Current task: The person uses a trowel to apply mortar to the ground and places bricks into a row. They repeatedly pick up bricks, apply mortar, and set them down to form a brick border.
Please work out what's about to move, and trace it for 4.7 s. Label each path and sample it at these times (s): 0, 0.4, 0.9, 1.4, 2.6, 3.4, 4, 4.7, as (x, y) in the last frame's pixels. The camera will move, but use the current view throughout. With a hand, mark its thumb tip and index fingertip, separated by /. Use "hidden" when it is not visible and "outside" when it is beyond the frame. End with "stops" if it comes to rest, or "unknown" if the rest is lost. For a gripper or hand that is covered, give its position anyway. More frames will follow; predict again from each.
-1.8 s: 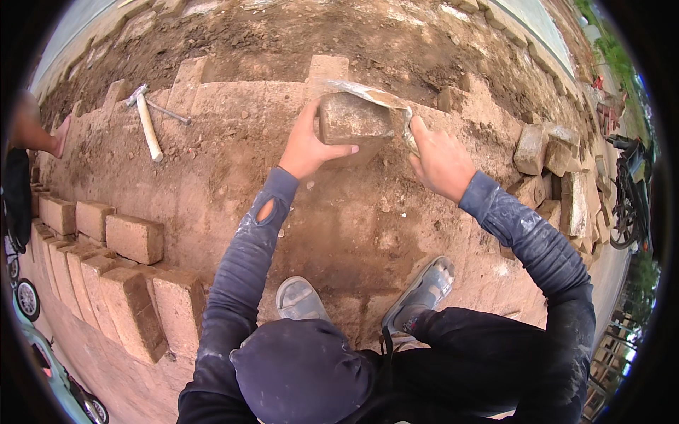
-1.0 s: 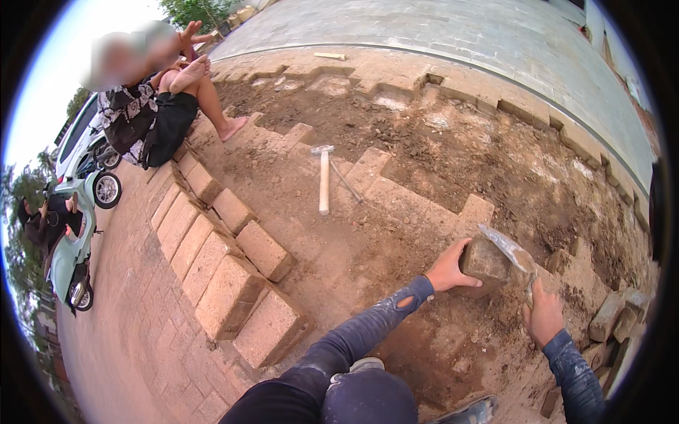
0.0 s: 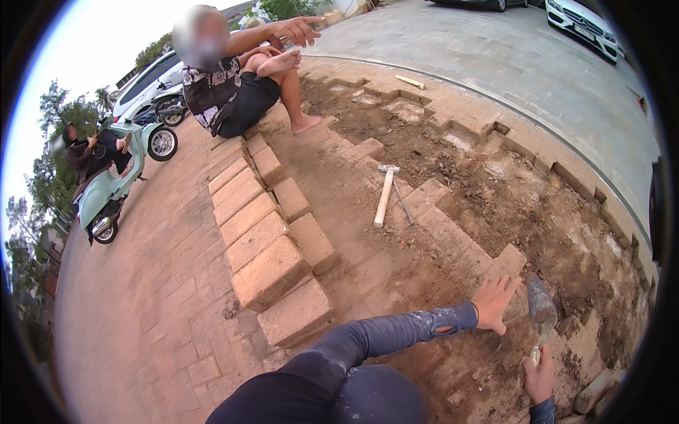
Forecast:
steel trowel with wooden handle: (542, 313) (519, 319) (519, 322) (520, 326) (517, 330) (511, 357) (514, 354) (502, 352)
tan paving brick: (511, 302) (502, 312) (511, 309) (516, 306) (521, 310) (511, 343) (497, 332) (367, 307)
left hand: (499, 331)/(516, 276) (482, 337)/(506, 281) (479, 332)/(513, 281) (494, 329)/(504, 275) (496, 321)/(497, 286) (470, 352)/(494, 309) (470, 352)/(488, 304) (348, 313)/(356, 267)
right hand: (530, 359)/(537, 350) (504, 366)/(509, 359) (504, 360)/(510, 356) (492, 365)/(497, 363) (493, 366)/(500, 364) (479, 392)/(486, 389) (493, 386)/(495, 383) (485, 384)/(486, 385)

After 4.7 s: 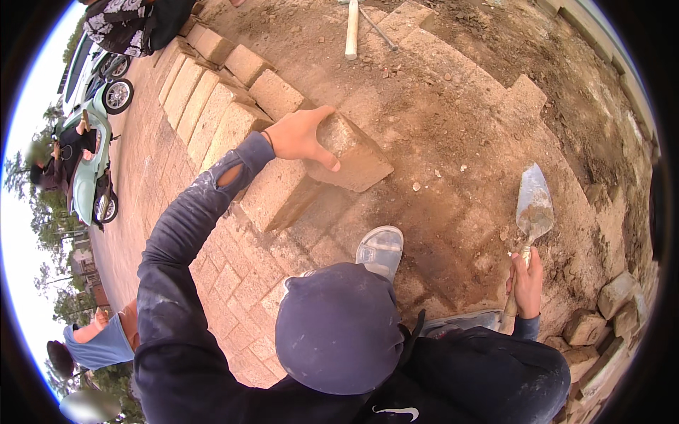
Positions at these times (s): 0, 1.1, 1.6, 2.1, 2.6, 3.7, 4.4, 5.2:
steel trowel with wooden handle: (535, 212) (542, 217) (539, 228) (540, 233) (568, 260) (515, 342) (515, 342) (523, 336)
tan paving brick: (348, 155) (337, 136) (319, 133) (325, 118) (327, 129) stops
tan paving brick with white residue: hidden hidden hidden (603, 374) (603, 374) (603, 365) (598, 280) (564, 238)
left hand: (333, 167)/(331, 109) (363, 112)/(338, 117) (366, 157)/(364, 142) (358, 150)/(364, 139) (512, 139)/(499, 124) (528, 190)/(529, 172) (574, 284)/(620, 254) (538, 259)/(582, 201)
right hand: (516, 253)/(518, 253) (523, 261)/(524, 262) (519, 272)/(518, 274) (523, 266)/(522, 270) (546, 285)/(545, 285) unknown

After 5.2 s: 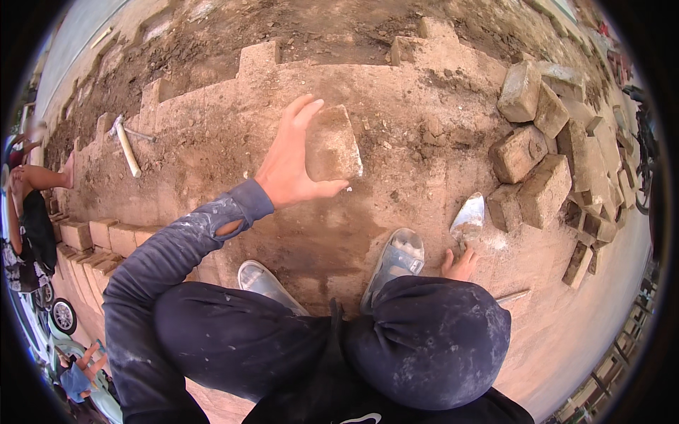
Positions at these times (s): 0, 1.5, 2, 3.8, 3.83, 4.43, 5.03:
steel trowel with wooden handle: (468, 220) (323, 177) (363, 134) (348, 188) (343, 199) (368, 145) (343, 155)
tan paving brick with white residue: (332, 145) (321, 123) (319, 141) (323, 169) (324, 165) (314, 135) (325, 136)
left hand: (343, 182)/(318, 95) (342, 162)/(308, 124) (342, 158)/(304, 123) (324, 214)/(307, 131) (325, 213)/(305, 129) (305, 123)/(272, 116) (308, 169)/(297, 113)
right hand: (450, 252)/(466, 244) (358, 184)/(386, 170) (396, 153)/(424, 145) (379, 237)/(384, 218) (379, 238)/(383, 219) (368, 208)/(375, 190) (366, 214)/(372, 193)

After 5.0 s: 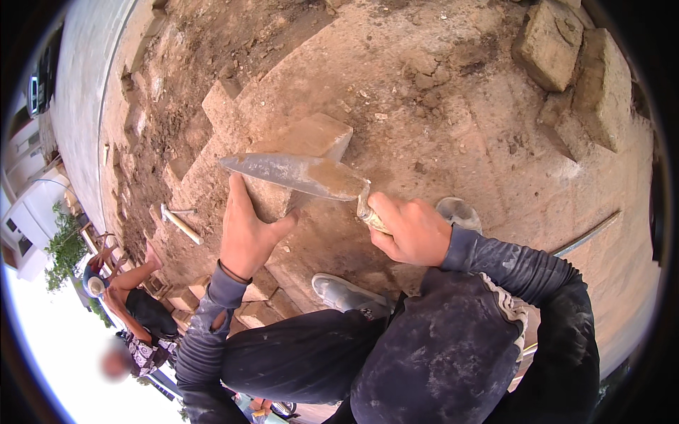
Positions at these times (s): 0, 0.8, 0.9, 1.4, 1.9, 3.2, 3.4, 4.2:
steel trowel with wooden handle: (318, 177) (346, 125) (359, 119) (338, 122) (335, 125) (354, 111) (359, 119) (354, 111)
tan paving brick with white residue: (297, 161) (294, 163) (296, 159) (294, 162) (298, 161) (300, 162) (278, 146) (282, 135)
left hand: (293, 211)/(252, 165) (291, 207)/(254, 164) (291, 208)/(253, 164) (292, 209)/(250, 158) (292, 212)/(252, 155) (283, 181)/(254, 134) (246, 150)/(220, 137) (280, 140)/(230, 103)
right hand: (376, 222)/(373, 196) (387, 182)/(383, 155) (385, 177)/(383, 151) (379, 179)/(378, 151) (373, 190)/(376, 164) (372, 169)/(379, 150) (364, 188)/(374, 164) (354, 180)/(363, 159)

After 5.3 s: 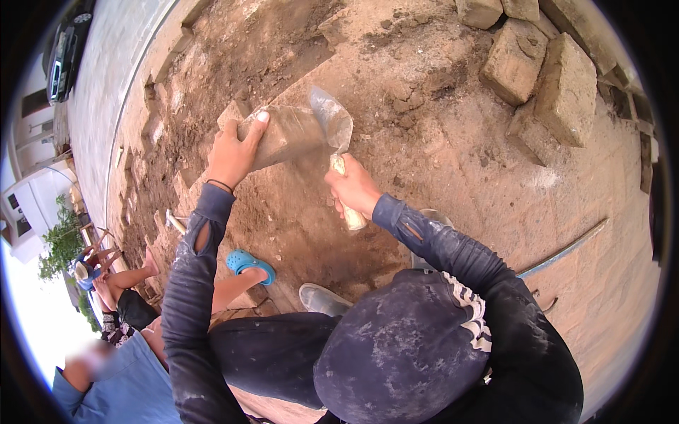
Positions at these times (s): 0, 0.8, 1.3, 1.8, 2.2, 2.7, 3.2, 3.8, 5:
steel trowel with wooden handle: (335, 123) (324, 120) (326, 105) (328, 115) (324, 110) (335, 128) (324, 114) (331, 119) (401, 92)
tan paving brick with white residue: (283, 136) (283, 134) (284, 136) (284, 137) (271, 138) (277, 133) (279, 130) (279, 130) (231, 186)
left hand: (264, 120)/(240, 134) (254, 121)/(241, 135) (253, 122)/(239, 134) (255, 121)/(241, 136) (230, 126)/(242, 132) (272, 158)/(244, 110) (265, 157)/(234, 113) (278, 144)/(246, 100) (280, 132)/(233, 121)
right hand: (324, 180)/(331, 169) (325, 175)/(334, 158) (326, 155)/(334, 145) (324, 158)/(335, 152) (322, 173)/(331, 157) (327, 177)/(336, 164) (322, 159)/(333, 153) (329, 166)/(340, 158) (402, 146)/(406, 141)

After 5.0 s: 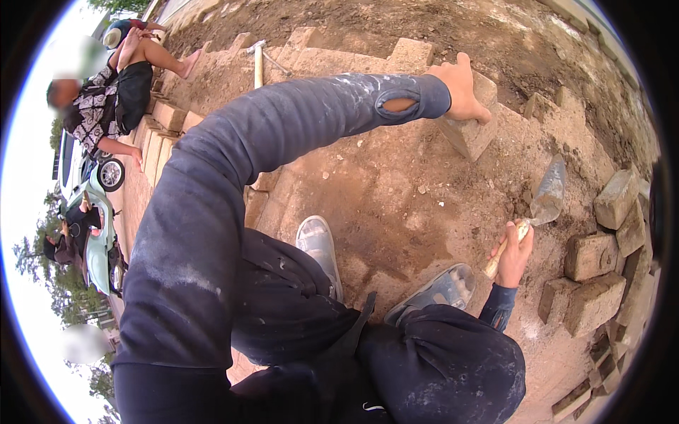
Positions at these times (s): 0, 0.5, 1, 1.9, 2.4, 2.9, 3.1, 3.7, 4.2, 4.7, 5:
steel trowel with wooden handle: (548, 198) (517, 177) (500, 148) (411, 72) (410, 78) (353, 113) (390, 111) (453, 109) (484, 118) (527, 115) (524, 111)
tan paving brick with white residue: (470, 117) (282, 154) (231, 158) (226, 149) (209, 141) (209, 144) (208, 143) (223, 140) (223, 140) hidden hidden
left hand: (483, 121)/(452, 65) (291, 161)/(275, 112) (224, 160)/(226, 121) (272, 167)/(271, 151) (249, 146)/(244, 132) (250, 135)/(244, 133) (243, 137)/(240, 134) (344, 186)/(334, 183) (326, 148)/(326, 145) (538, 142)/(531, 164) (530, 105)/(514, 99)
right hand: (513, 221)/(515, 221) (490, 221)/(493, 217) (477, 198)/(481, 196) (415, 134)/(429, 123) (411, 135)/(420, 128) (372, 159)/(382, 146) (402, 171)/(412, 154) (462, 168)/(466, 153) (483, 179)/(494, 164) (507, 181)/(521, 182) (555, 363)/(553, 358)

